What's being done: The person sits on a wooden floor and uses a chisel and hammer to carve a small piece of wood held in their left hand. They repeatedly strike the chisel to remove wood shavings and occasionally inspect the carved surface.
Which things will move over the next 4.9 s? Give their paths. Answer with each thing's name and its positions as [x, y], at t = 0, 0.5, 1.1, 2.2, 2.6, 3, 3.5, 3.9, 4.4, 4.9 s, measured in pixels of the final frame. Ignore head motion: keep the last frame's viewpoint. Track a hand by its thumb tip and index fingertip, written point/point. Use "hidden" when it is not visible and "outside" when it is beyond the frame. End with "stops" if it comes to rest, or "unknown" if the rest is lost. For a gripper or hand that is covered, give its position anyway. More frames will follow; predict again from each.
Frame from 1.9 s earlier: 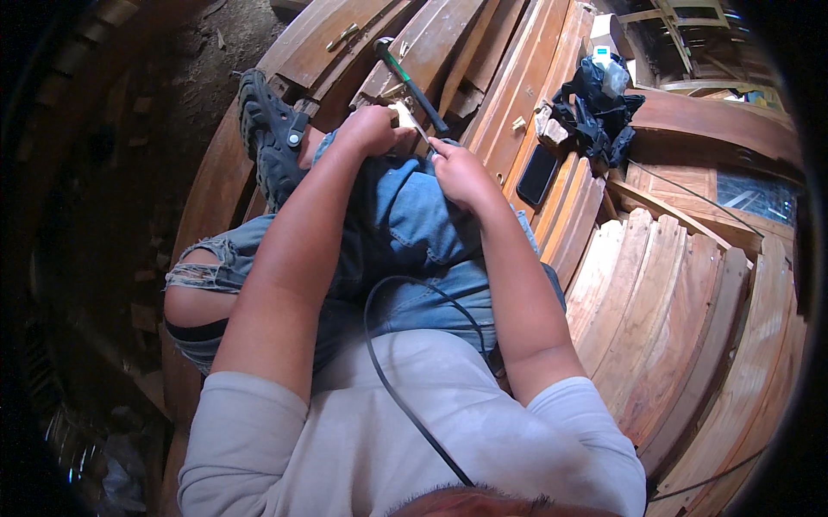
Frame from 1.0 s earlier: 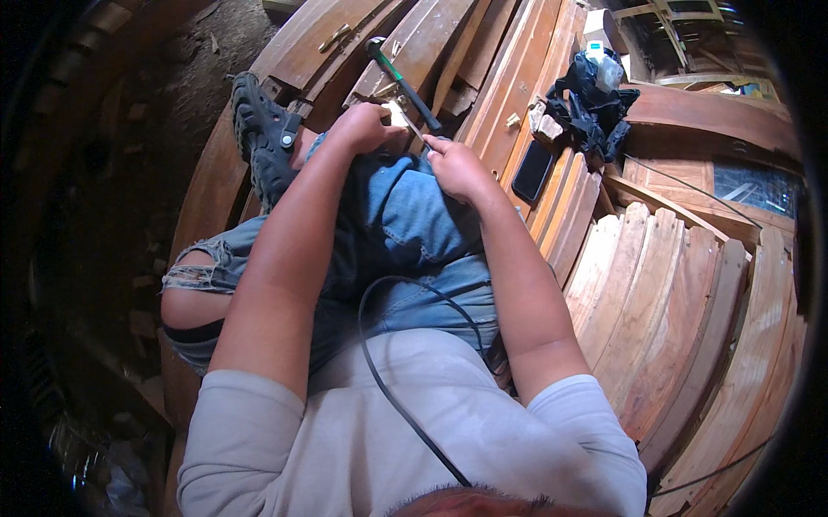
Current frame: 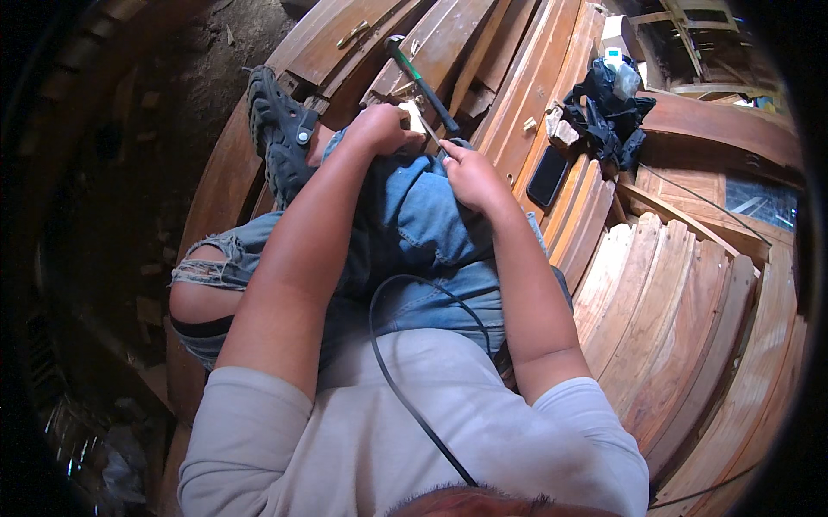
blue-handled chisel: [435, 138] [431, 134] [437, 141] [432, 136] [434, 144] [439, 144] [434, 139] [464, 131] [462, 128] [466, 124]
left hand: [422, 140]/[405, 123] [418, 133]/[402, 123] [419, 132]/[405, 111] [418, 132]/[407, 111] [417, 131]/[405, 115] [421, 129]/[405, 116] [421, 139]/[409, 120] [417, 122]/[405, 104] [417, 124]/[404, 106] [421, 132]/[401, 110]
right hand: [447, 159]/[443, 143] [441, 156]/[436, 137] [445, 158]/[440, 142] [436, 151]/[432, 136] [441, 160]/[436, 144] [447, 157]/[443, 141] [441, 148]/[438, 141] [458, 146]/[456, 149] [460, 146]/[461, 150] [462, 140]/[459, 143]

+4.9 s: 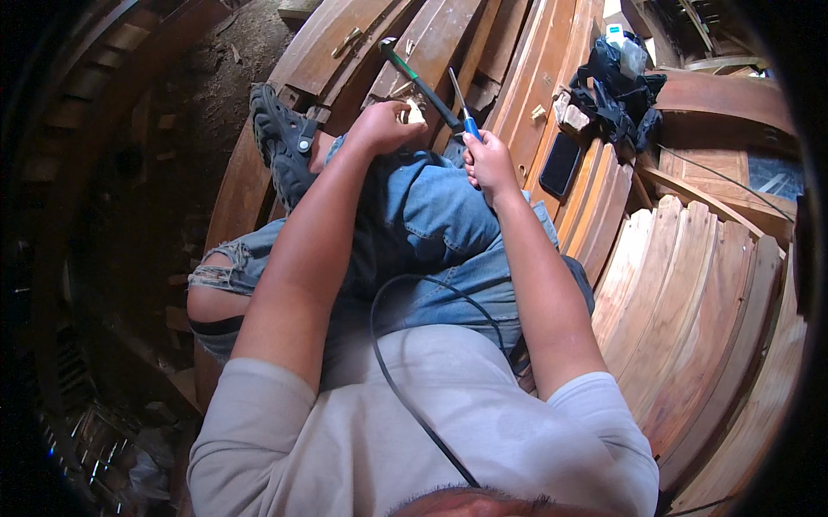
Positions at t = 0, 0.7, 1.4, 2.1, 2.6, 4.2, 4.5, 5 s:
small pale wood piece: [414, 112] [359, 44] [365, 62] [416, 108] [413, 116] stops
blue-handled chisel: [467, 116] [497, 106] [496, 98] [501, 117] [457, 146] [434, 135] [434, 132] [432, 128]
left hand: [423, 129]/[404, 110] [325, 59]/[337, 63] [346, 63]/[359, 65] [420, 124]/[411, 113] [425, 137]/[409, 126] stops
right hand: [464, 134]/[463, 137] [453, 149]/[467, 143] [468, 129]/[475, 132] [480, 136]/[483, 137] [469, 168]/[467, 147] [447, 160]/[444, 143] [443, 155]/[441, 138] [435, 144]/[434, 132]

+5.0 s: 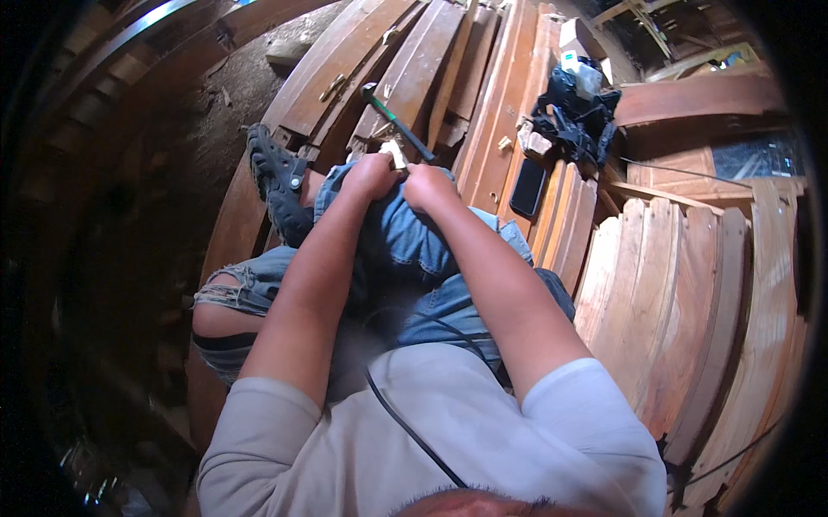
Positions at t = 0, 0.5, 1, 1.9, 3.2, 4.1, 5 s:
right hand: [410, 179]/[408, 169] [427, 189]/[421, 175] [421, 192]/[417, 177] [421, 190]/[418, 176] [412, 181]/[407, 169] [422, 189]/[419, 175] [407, 180]/[403, 169]

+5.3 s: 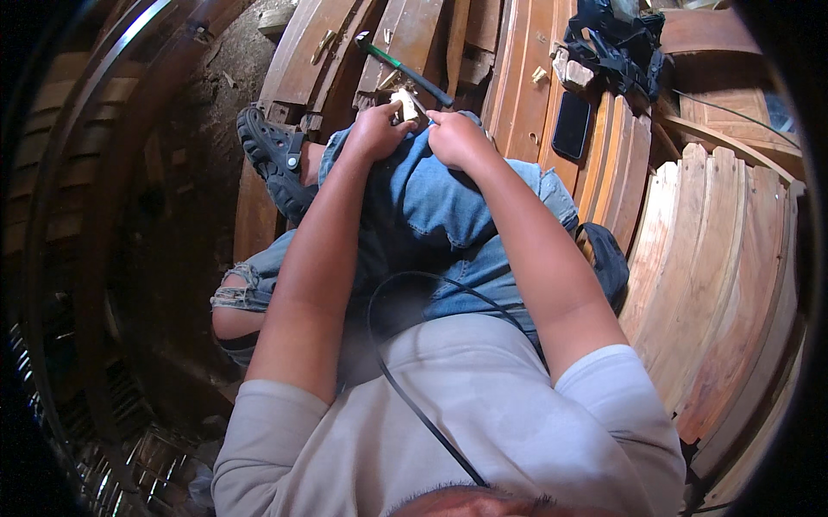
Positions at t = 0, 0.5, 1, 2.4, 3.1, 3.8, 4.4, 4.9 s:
blue-handled chisel: [424, 114] [429, 122] [423, 112] [424, 119] [420, 106] [429, 127] [428, 130] [425, 120]
right hand: [437, 128]/[431, 115] [445, 144]/[439, 127] [438, 133]/[435, 126] [442, 142]/[437, 127] [429, 127]/[430, 118] [451, 155]/[444, 135] [453, 162]/[446, 141] [442, 143]/[439, 130]

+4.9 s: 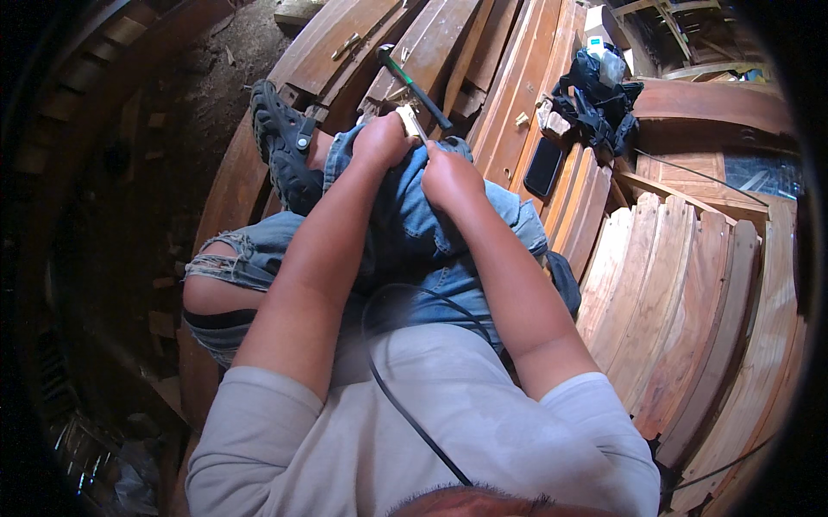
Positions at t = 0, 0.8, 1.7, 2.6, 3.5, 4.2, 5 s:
right hand: [437, 161]/[433, 150] [445, 174]/[442, 156] [438, 157]/[431, 138] [453, 177]/[447, 158] [439, 160]/[433, 142] [437, 147]/[434, 132] [443, 175]/[436, 159]

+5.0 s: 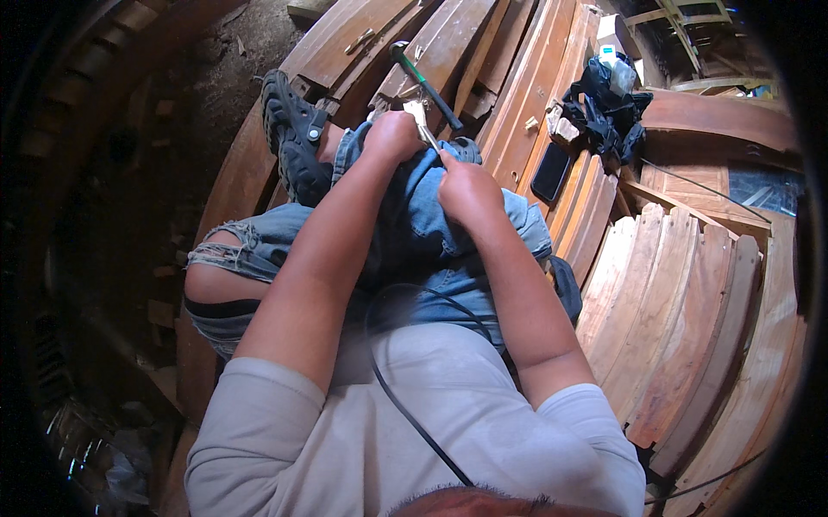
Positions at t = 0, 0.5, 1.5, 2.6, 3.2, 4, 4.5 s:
blue-handled chisel: [435, 145] [439, 139] [430, 125] [439, 123] [439, 143] stops
right hand: [452, 173]/[446, 158] [455, 168]/[450, 151] [439, 145]/[438, 140] [449, 147]/[444, 131] [459, 171]/[452, 154] [449, 170]/[444, 153] [452, 160]/[446, 143]

